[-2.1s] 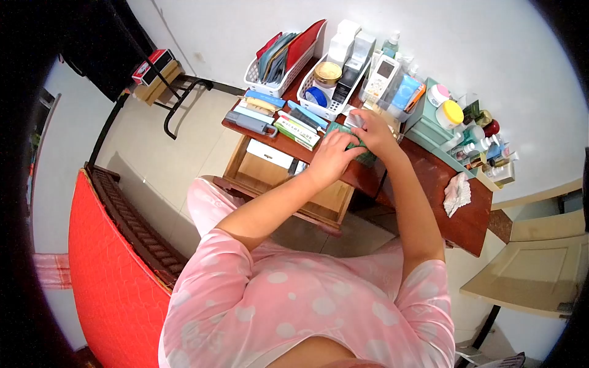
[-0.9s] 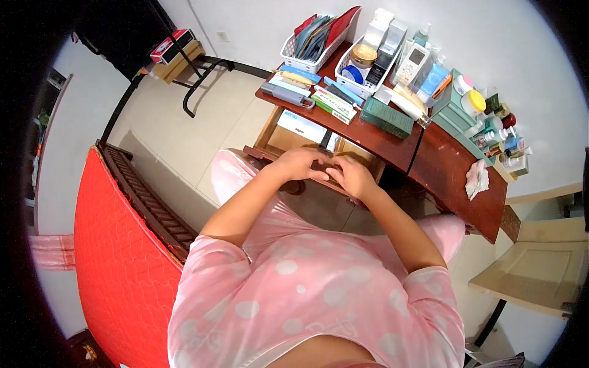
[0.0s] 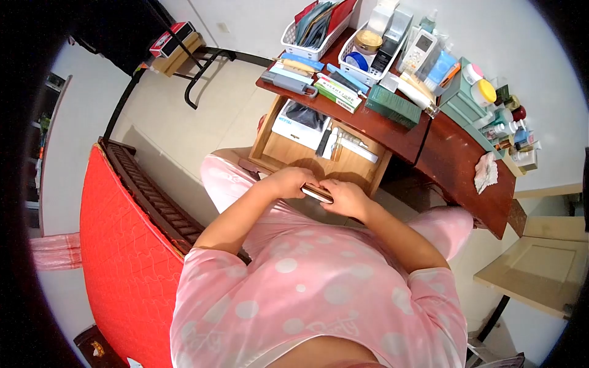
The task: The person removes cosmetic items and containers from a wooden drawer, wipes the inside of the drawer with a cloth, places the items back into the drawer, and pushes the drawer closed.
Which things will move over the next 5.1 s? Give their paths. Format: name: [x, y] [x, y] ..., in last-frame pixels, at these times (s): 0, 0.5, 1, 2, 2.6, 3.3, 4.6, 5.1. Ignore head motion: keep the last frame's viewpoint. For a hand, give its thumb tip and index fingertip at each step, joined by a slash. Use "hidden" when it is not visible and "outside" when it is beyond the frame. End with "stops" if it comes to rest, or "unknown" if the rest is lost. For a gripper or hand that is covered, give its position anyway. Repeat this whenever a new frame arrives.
long white tube: [358, 149] [347, 143] [353, 151] [341, 77] stops
small white tube: [330, 144] [330, 144] [330, 144] [330, 144] [330, 144] [330, 144] [339, 142] [358, 118]
small silvery cream tube: [353, 141] [353, 141] [353, 141] [353, 141] [353, 141] [353, 141] [347, 149] [393, 138]
left hand: [303, 196]/[317, 187] [330, 162]/[331, 151] [343, 155]/[342, 148] [365, 134]/[376, 129] [372, 128]/[385, 120] [356, 87]/[368, 81] [337, 159]/[335, 141] [350, 129]/[357, 109]
right hand: [321, 204]/[322, 186] [352, 154]/[351, 146] [358, 160]/[359, 155] [351, 87]/[357, 80] [379, 92]/[380, 90] [377, 101]/[377, 96] [346, 160]/[351, 149] [389, 151]/[392, 139]

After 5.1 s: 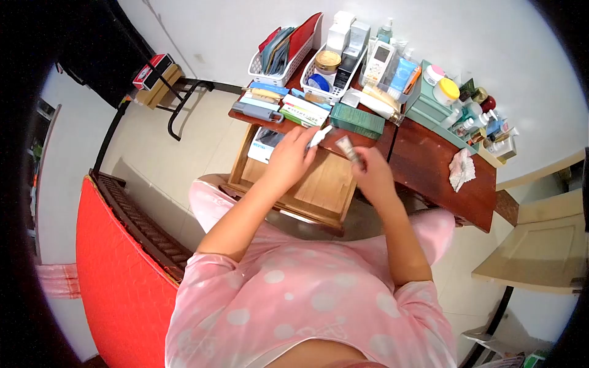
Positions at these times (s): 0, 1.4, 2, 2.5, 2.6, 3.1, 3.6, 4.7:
white pouch with black contents: [264, 144] [264, 144] [267, 146] [275, 150] [276, 151] [279, 152] [277, 161] [310, 116]
slim black tube: hidden hidden [292, 170] [297, 155] [297, 154] [294, 156] [291, 161] [373, 91]
small silvery cream tube: [349, 151] [345, 94] hidden hidden hidden hidden hidden hidden
left hand: [313, 148]/[317, 129] [316, 120]/[329, 107] [268, 158]/[272, 138] [276, 155]/[270, 127] [276, 153]/[269, 125] [275, 150]/[267, 132] [277, 158]/[266, 130] [301, 114]/[295, 89]
right hand: [354, 164]/[356, 152] [354, 107]/[351, 104] [301, 165]/[290, 163] [300, 160]/[299, 151] [302, 159]/[299, 150] [298, 161]/[296, 151] [297, 165]/[296, 155] [372, 99]/[376, 90]

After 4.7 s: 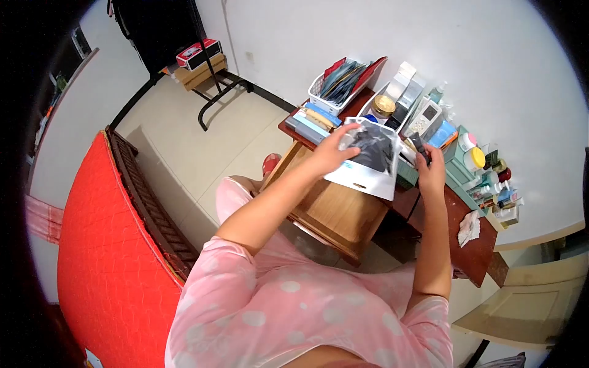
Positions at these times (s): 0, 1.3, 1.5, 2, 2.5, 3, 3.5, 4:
white-pink wiping cloth: [469, 228] [469, 228] [469, 228] [469, 228] [469, 228] [452, 218] [406, 196] [353, 198]
white pouch with black contents: [368, 156] [406, 169] [407, 169] [411, 162] stops
slim black tube: [420, 147] [399, 135] [399, 142] stops
left hand: [358, 151]/[359, 126] [399, 175]/[407, 160] [391, 171]/[397, 162] [394, 166]/[398, 158] [432, 208]/[441, 205] [428, 218]/[439, 216] [362, 195]/[369, 192] [286, 157]/[286, 140]
right hand: [419, 155]/[423, 148] [408, 138]/[402, 130] [408, 146]/[402, 136] [419, 148]/[414, 139] [463, 212]/[467, 205] [457, 225]/[458, 219] [416, 211]/[416, 204] [356, 211]/[352, 204]

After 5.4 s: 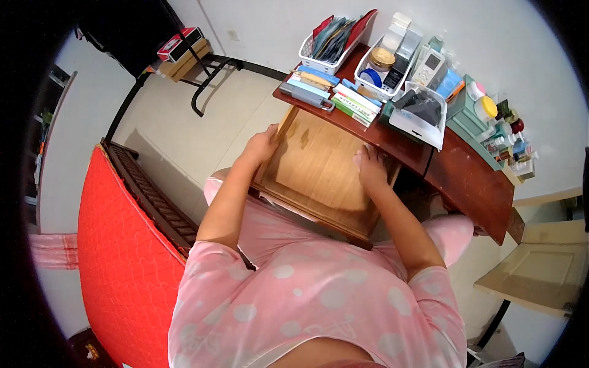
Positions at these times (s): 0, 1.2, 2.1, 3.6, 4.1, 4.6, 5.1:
white-pink wiping cloth: [358, 158] [300, 132] [324, 190] [323, 127] [351, 160] [342, 138] [380, 159]
right hand: [364, 162]/[364, 146] [299, 144]/[291, 134] [326, 203]/[319, 202] [320, 139]/[322, 130] [345, 179]/[346, 168] [341, 150]/[344, 140] [375, 169]/[378, 149]

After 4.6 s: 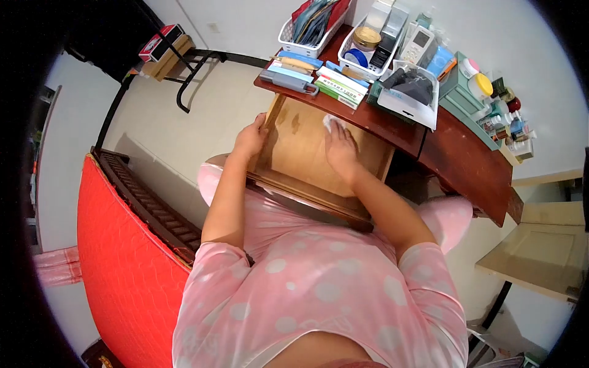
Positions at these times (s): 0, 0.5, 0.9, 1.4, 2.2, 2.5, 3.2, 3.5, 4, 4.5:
white-pink wiping cloth: [330, 122] [372, 142] [367, 149] [344, 187] [328, 172] [305, 143] [265, 167] [274, 170] [275, 177] [247, 168]
left hand: [265, 131]/[263, 114] [265, 133]/[263, 114] [264, 133]/[265, 115] [264, 132]/[263, 114] [265, 132]/[264, 117] [266, 131]/[264, 117] [266, 130]/[265, 117] [264, 130]/[266, 117] [265, 131]/[269, 116] [255, 119]/[265, 126]
right hand: [329, 136]/[331, 125] [367, 152]/[368, 132] [368, 165]/[369, 157] [344, 202]/[346, 203] [329, 178]/[323, 173] [310, 145]/[306, 141] [268, 170]/[262, 170] [276, 172]/[264, 170] [284, 181]/[272, 184] [255, 176]/[250, 174]

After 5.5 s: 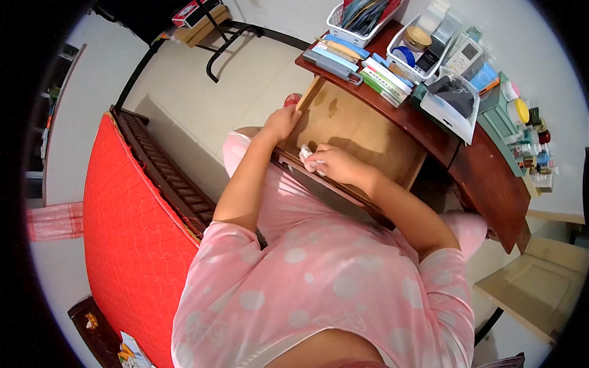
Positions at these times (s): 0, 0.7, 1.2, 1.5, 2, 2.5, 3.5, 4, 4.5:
white-pink wiping cloth: [309, 159] [398, 170] [406, 173] [421, 161] [416, 158] [363, 173] [394, 164] [497, 156] [493, 157]
left hand: [299, 112]/[296, 111] [311, 91]/[304, 93] [309, 92]/[302, 92] [316, 103]/[311, 88] [348, 180]/[355, 165] [334, 186]/[345, 174] [332, 186]/[342, 171] [387, 164]/[393, 158] [408, 152]/[412, 148]
right hand: [315, 167]/[306, 163] [402, 188]/[399, 179] [405, 192]/[402, 185] [420, 177]/[419, 166] [409, 178]/[410, 171] [366, 185]/[365, 185] [394, 177]/[392, 174] [494, 163]/[494, 152] [492, 161]/[494, 153]

